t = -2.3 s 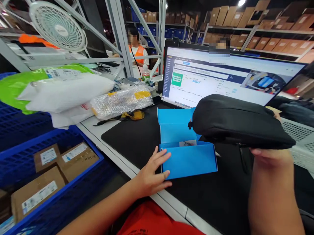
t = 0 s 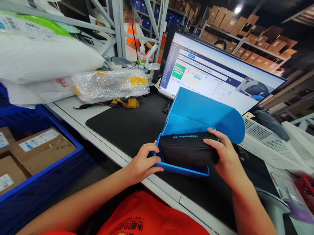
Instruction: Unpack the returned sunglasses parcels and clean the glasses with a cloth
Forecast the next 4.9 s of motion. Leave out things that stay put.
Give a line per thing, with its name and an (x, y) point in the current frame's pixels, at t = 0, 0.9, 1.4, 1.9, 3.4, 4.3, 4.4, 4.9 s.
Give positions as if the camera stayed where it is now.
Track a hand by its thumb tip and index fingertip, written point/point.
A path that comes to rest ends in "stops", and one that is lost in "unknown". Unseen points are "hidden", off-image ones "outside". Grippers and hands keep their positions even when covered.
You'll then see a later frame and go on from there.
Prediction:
black zippered glasses case: (188, 149) (180, 156) (179, 163) hidden hidden hidden hidden hidden
blue sunglasses box: (196, 134) (192, 145) (185, 162) (175, 177) (179, 158) (172, 144) (170, 146) (163, 147)
left hand: (160, 167)/(160, 163) (165, 167)/(162, 129) (165, 164)/(161, 134) (141, 184)/(142, 161) (162, 163)/(165, 135) (153, 130)/(156, 135) (152, 131)/(154, 136) (145, 127)/(148, 139)
right hand: (213, 150)/(203, 140) (215, 173)/(210, 174) (204, 184)/(216, 153) (195, 209)/(213, 181) (192, 181)/(208, 147) (213, 152)/(199, 140) (209, 147)/(195, 140) (198, 148)/(184, 142)

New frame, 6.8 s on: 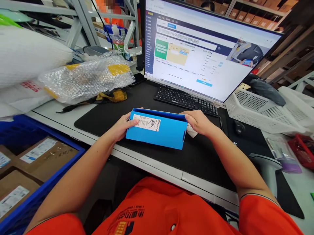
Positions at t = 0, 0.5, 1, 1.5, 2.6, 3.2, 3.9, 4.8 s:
blue sunglasses box: (157, 129) (160, 133) (160, 131) (176, 132) (172, 134) (172, 130) (174, 130) (169, 130)
left hand: (140, 119)/(143, 111) (158, 161)/(182, 145) (178, 159)/(186, 132) (158, 137)/(177, 104) (152, 115)/(164, 105) (157, 122)/(175, 102) (151, 124)/(163, 102) (146, 137)/(161, 109)
right hand: (184, 115)/(175, 117) (186, 130)/(184, 139) (187, 126)/(182, 133) (198, 109)/(185, 93) unknown

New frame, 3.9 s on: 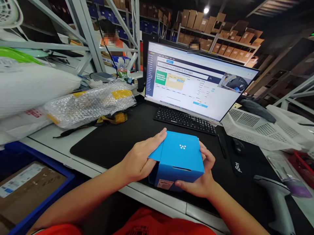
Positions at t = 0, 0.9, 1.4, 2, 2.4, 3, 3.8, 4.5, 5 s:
blue sunglasses box: (178, 159) (173, 160) (176, 157) (182, 161) (182, 160) (179, 153) (177, 152) (184, 150) (193, 143)
left hand: (154, 153)/(166, 133) (149, 168)/(165, 140) (150, 167)/(165, 142) (153, 168)/(177, 148) (166, 159)/(180, 145) (171, 125)/(175, 123) (165, 121)/(169, 121) (174, 147)/(178, 118) (170, 137)/(173, 127)
right hand: (177, 180)/(201, 149) (179, 187)/(193, 156) (182, 187)/(196, 156) (183, 189)/(201, 160) (189, 177)/(200, 149) (193, 151)/(200, 133) (195, 150)/(198, 131) (191, 149)/(204, 127) (207, 133)/(212, 128)

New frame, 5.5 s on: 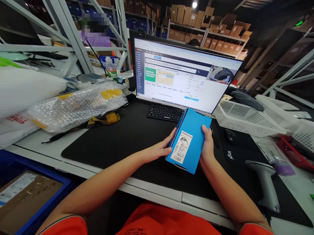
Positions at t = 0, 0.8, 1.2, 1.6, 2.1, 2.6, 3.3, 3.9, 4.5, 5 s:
blue sunglasses box: (189, 140) (174, 143) (146, 116) (148, 119) (152, 122) (151, 121) (155, 124) (160, 128) stops
gray barcode scanner: (265, 180) (265, 180) (271, 172) (266, 180) (183, 162) (243, 162) (282, 179) (276, 175) stops
left hand: (172, 148)/(176, 127) (169, 148)/(171, 136) (143, 120)/(149, 121) (150, 124)/(146, 120) (152, 126)/(142, 121) (150, 125)/(143, 120) (154, 127)/(147, 121) (159, 128)/(151, 121) stops
right hand: (203, 125)/(203, 124) (182, 143)/(190, 123) (256, 156)/(269, 152) (250, 171)/(253, 175) (185, 178)/(182, 179) (235, 167)/(238, 169) (269, 164)/(284, 167) (228, 134)/(234, 130) (226, 136)/(229, 131) (226, 136)/(228, 131)

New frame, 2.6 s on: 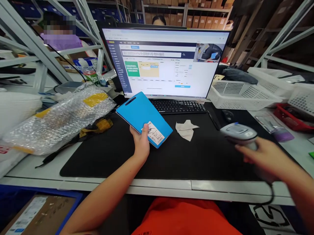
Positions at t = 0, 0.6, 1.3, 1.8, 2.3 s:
blue sunglasses box: (144, 119) (149, 121) (155, 124) stops
gray barcode scanner: (244, 140) (282, 146) (276, 143) stops
left hand: (143, 124)/(135, 120) (148, 125)/(140, 120) (154, 125)/(145, 119) stops
right hand: (237, 146)/(241, 146) (268, 134)/(283, 133) (225, 115)/(230, 109) (224, 117)/(226, 111) (224, 116)/(225, 111)

